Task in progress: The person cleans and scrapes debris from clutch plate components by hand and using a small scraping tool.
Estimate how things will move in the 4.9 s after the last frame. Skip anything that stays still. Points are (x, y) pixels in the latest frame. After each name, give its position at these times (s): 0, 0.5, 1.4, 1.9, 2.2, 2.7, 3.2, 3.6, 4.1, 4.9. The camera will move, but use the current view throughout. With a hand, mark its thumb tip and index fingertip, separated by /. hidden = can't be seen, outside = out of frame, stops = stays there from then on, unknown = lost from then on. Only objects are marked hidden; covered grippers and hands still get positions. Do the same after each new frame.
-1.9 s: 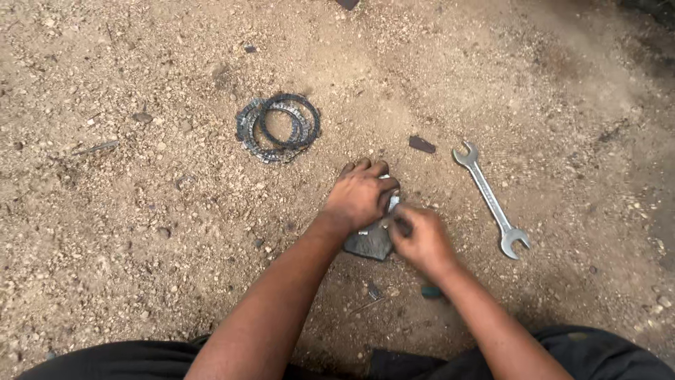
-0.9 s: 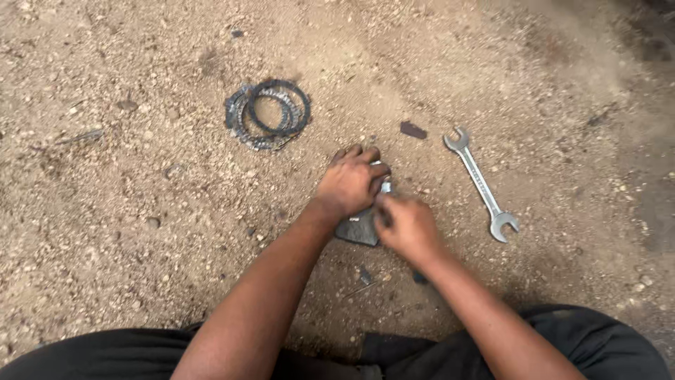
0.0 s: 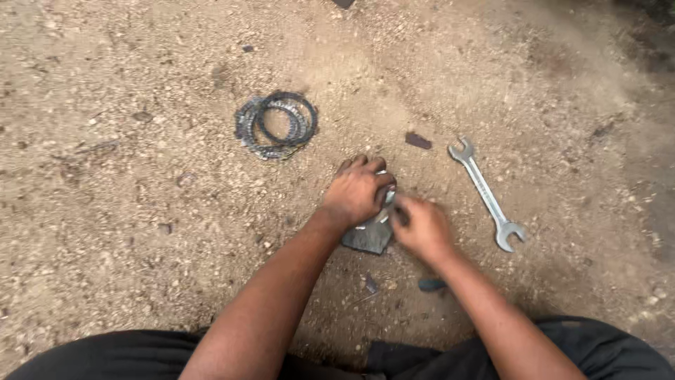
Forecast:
small dark scraping piece: (401, 215) (401, 219) (403, 210) (404, 208) (402, 212) (384, 231) (394, 218) (402, 210) (395, 217) (398, 212)
right hand: (387, 215)/(388, 200) (393, 217)/(392, 206) (392, 215)/(393, 206) (391, 212)/(391, 205) (391, 219)/(392, 208) (380, 224)/(383, 215) (390, 214)/(390, 208) stops

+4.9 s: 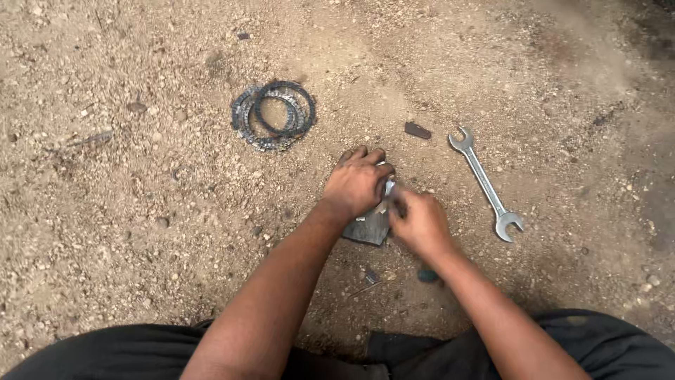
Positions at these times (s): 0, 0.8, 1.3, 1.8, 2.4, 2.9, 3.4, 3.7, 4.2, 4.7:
small dark scraping piece: (399, 207) (389, 215) (393, 216) (391, 209) (391, 214) (395, 209) (399, 201) (396, 192) (487, 199) (490, 234)
left hand: (387, 181)/(391, 175) (387, 177)/(391, 173) (391, 181)/(394, 174) (388, 179)/(391, 174) (383, 178)/(388, 172) (384, 178)/(390, 171) (385, 179)/(392, 167) (386, 184)/(391, 169) (385, 172)/(393, 166) (401, 175)/(408, 165)
right hand: (389, 211)/(391, 201) (384, 211)/(383, 200) (389, 209)/(392, 196) (390, 204)/(391, 194) (384, 211)/(385, 197) (384, 212)/(383, 204) (388, 210)/(388, 195) (388, 202)/(389, 191) (465, 191)/(465, 194) (476, 226)/(480, 219)

